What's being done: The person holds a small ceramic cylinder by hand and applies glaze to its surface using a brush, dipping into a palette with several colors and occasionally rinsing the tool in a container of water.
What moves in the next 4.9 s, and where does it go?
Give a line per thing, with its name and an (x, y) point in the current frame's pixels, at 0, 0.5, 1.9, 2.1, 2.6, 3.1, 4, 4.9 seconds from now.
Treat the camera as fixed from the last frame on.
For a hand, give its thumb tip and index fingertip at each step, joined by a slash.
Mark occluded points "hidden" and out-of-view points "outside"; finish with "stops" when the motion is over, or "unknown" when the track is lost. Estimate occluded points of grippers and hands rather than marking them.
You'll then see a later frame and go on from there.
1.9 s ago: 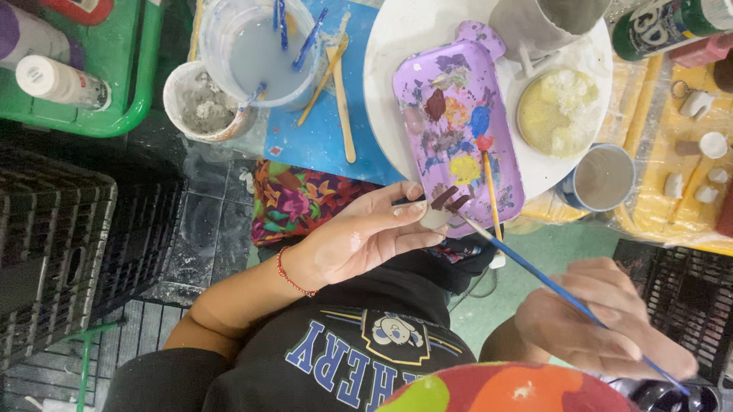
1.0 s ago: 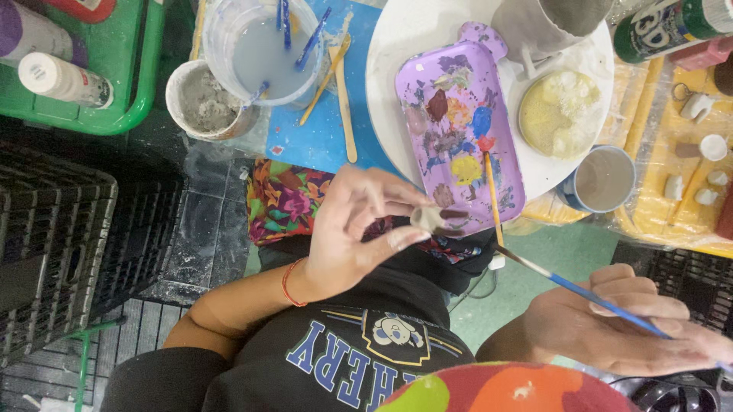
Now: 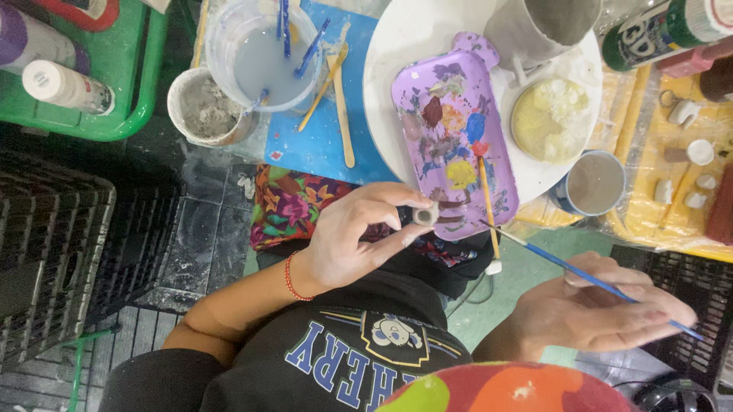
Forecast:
small ceramic cylinder with brown prongs: (431, 214) (415, 183) (438, 78) (433, 89) (423, 99) (428, 93) (395, 120) (424, 215)
long blue-handled paintbrush: (584, 276) (555, 238) (594, 126) (566, 121) (583, 118) (591, 118) (511, 172) (582, 278)
left hand: (424, 230)/(392, 221) (413, 198)/(390, 183) (433, 94)/(418, 88) (436, 99)/(415, 91) (426, 102)/(402, 101) (434, 97)/(409, 102) (404, 123)/(376, 123) (410, 227)/(386, 220)
right hand: (650, 304)/(633, 282) (582, 271)/(575, 251) (620, 140)/(608, 132) (616, 131)/(604, 122) (613, 126)/(598, 117) (619, 129)/(616, 118) (524, 182)/(517, 172) (647, 315)/(619, 289)

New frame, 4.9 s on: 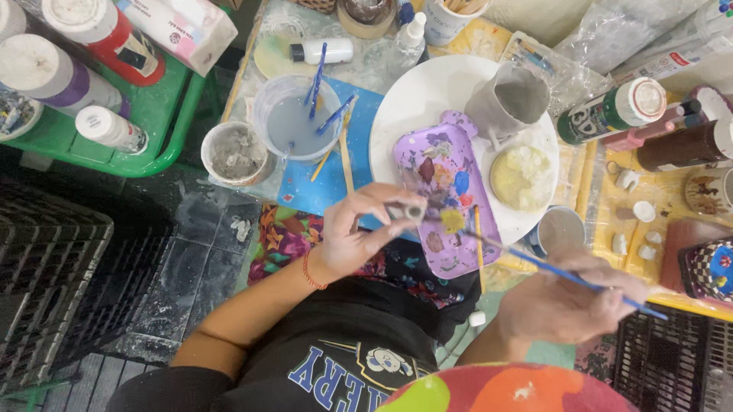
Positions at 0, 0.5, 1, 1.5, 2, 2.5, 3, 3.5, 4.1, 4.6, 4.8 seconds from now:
small ceramic cylinder with brown prongs: (418, 212) (425, 248) (432, 276) (437, 286) (438, 292) stops
long blue-handled paintbrush: (559, 271) (555, 300) (580, 305) (585, 309) (585, 306) (583, 309) (582, 309) (579, 327) (578, 310) (581, 320) (584, 327)
left hand: (406, 225)/(385, 216) (412, 266)/(383, 253) (401, 300)/(396, 290) (407, 309)/(404, 301) (404, 318)/(405, 309) (405, 321)/(406, 308) (404, 318)/(407, 306) (406, 315)/(407, 305) (404, 320)/(408, 309) (412, 319)/(414, 307) (412, 316)/(411, 305)
right hand: (617, 297)/(591, 280) (621, 318)/(586, 299) (642, 309)/(622, 299) (627, 294)/(652, 314) (635, 307)/(612, 302) (648, 306)/(622, 302) (653, 309)/(628, 296) (606, 317)/(658, 346) (584, 291)/(639, 314) (595, 293)/(630, 325) (610, 301)/(639, 338)

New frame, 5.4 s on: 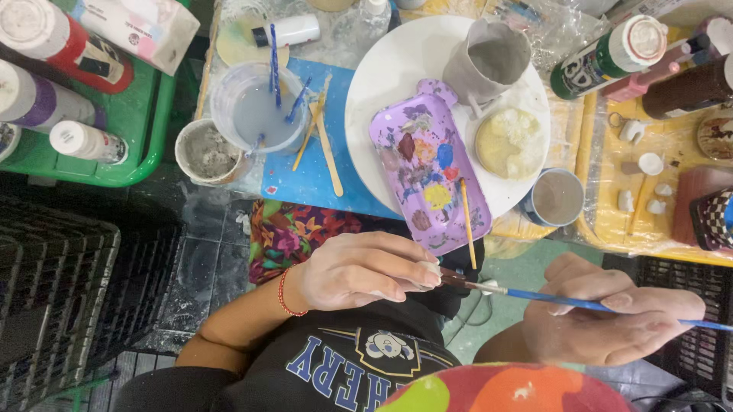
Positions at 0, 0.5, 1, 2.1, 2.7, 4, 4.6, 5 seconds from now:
small ceramic cylinder with brown prongs: (434, 272) (436, 273) (434, 272) (416, 293) (417, 297) (405, 290) (400, 296) (399, 298)
long blue-handled paintbrush: (596, 306) (593, 307) (586, 306) (531, 235) (524, 228) (509, 253) (525, 253) (521, 257)
left hand: (411, 294)/(397, 284) (411, 295)/(398, 284) (411, 294)/(401, 284) (385, 291)/(378, 277) (388, 296)/(378, 280) (376, 292)/(357, 262) (374, 296)/(365, 255) (372, 296)/(365, 254)
right hand: (598, 290)/(658, 317) (614, 285)/(631, 304) (624, 271)/(654, 321) (585, 208)/(542, 226) (569, 198)/(535, 220) (567, 231)/(531, 242) (572, 231)/(539, 245) (571, 237)/(540, 246)

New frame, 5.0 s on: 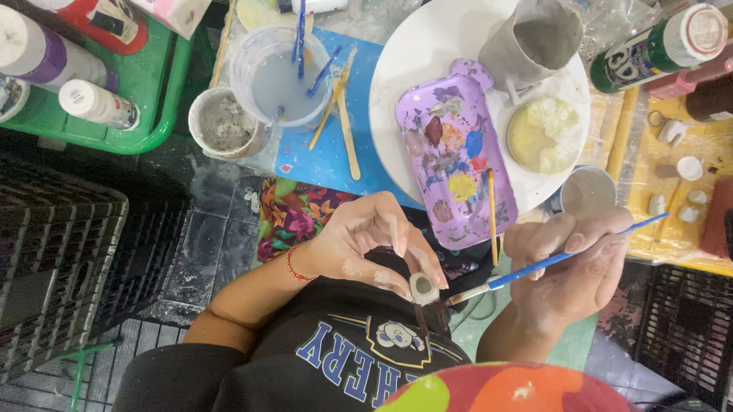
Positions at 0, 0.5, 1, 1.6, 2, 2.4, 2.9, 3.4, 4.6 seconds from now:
small ceramic cylinder with brown prongs: (425, 293) (426, 291) (427, 290) (426, 287) (436, 266) (435, 253) (438, 258) (437, 258) (424, 207)
long blue-handled paintbrush: (555, 259) (561, 260) (569, 261) (566, 261) (595, 281) (578, 336) (566, 313) (565, 322) (531, 220)
left hand: (396, 289)/(392, 245) (398, 288)/(395, 245) (400, 289)/(395, 243) (401, 286)/(395, 242) (409, 273)/(394, 234) (408, 260)/(392, 223) (408, 266)/(398, 226) (409, 264)/(398, 223) (404, 215)/(427, 189)
right hand: (615, 242)/(577, 249) (626, 251)/(586, 254) (635, 260)/(600, 248) (624, 269)/(596, 249) (660, 276)/(633, 269) (591, 337)/(611, 336) (590, 316)/(643, 337) (582, 320)/(624, 352) (552, 230)/(562, 233)

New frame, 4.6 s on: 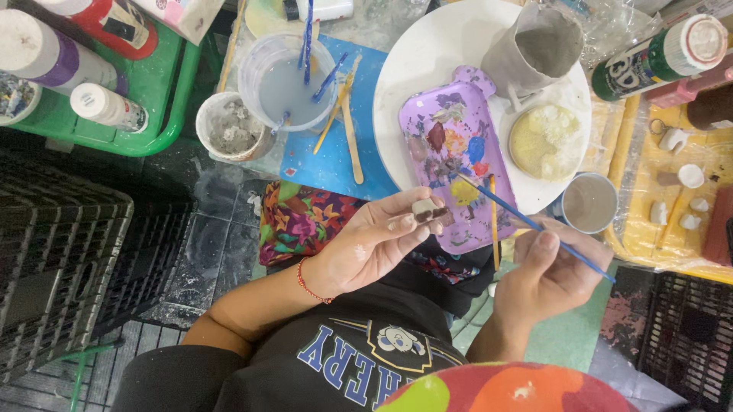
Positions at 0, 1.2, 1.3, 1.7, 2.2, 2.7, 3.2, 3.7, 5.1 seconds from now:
small ceramic cylinder with brown prongs: (427, 211) (397, 174) (400, 183) (422, 223) (432, 241) (434, 240) (434, 238) (432, 233) (429, 226)
long blue-handled paintbrush: (533, 224) (497, 188) (488, 184) (595, 303) (499, 308) (484, 305) (483, 306) (496, 308) (486, 305)
left hand: (407, 218)/(430, 193) (389, 195)/(374, 165) (394, 201)/(376, 172) (405, 238)/(388, 224) (415, 256)/(403, 259) (421, 255)/(411, 260) (423, 252)/(413, 258) (423, 249)/(402, 231) (418, 241)/(398, 207)
right hand: (554, 234)/(564, 237) (507, 191)/(502, 180) (502, 192)/(498, 181) (545, 318)/(595, 299) (507, 352)/(510, 325) (501, 337)/(500, 325) (493, 344)/(498, 330) (501, 349)/(514, 333) (487, 334)/(499, 321)

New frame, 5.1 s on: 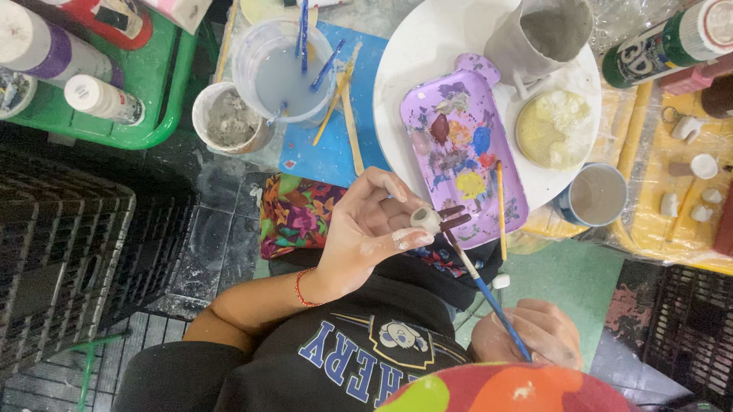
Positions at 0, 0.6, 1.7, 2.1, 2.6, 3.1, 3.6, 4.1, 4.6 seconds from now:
small ceramic cylinder with brown prongs: (432, 220) (435, 222) (443, 225) (445, 225) (445, 225) (432, 224) (415, 209) (407, 191) (398, 180)
long blue-handled paintbrush: (491, 300) (522, 306) (550, 321) (557, 320) (549, 319) (580, 339) (555, 253) (468, 195) (458, 197)
left hand: (421, 236)/(399, 201) (423, 230)/(406, 204) (418, 219)/(432, 208) (421, 219)/(433, 208) (422, 218)/(434, 210) (419, 240)/(391, 215) (410, 226)/(383, 213) (402, 207)/(376, 197) (394, 194)/(371, 190)
right hand: (492, 329)/(504, 316) (509, 330)/(514, 307) (594, 338)/(563, 307) (593, 338)/(584, 314) (579, 312)/(607, 338) (655, 380)/(656, 365) (583, 280)/(580, 265) (474, 228)/(471, 202) (455, 227)/(456, 196)

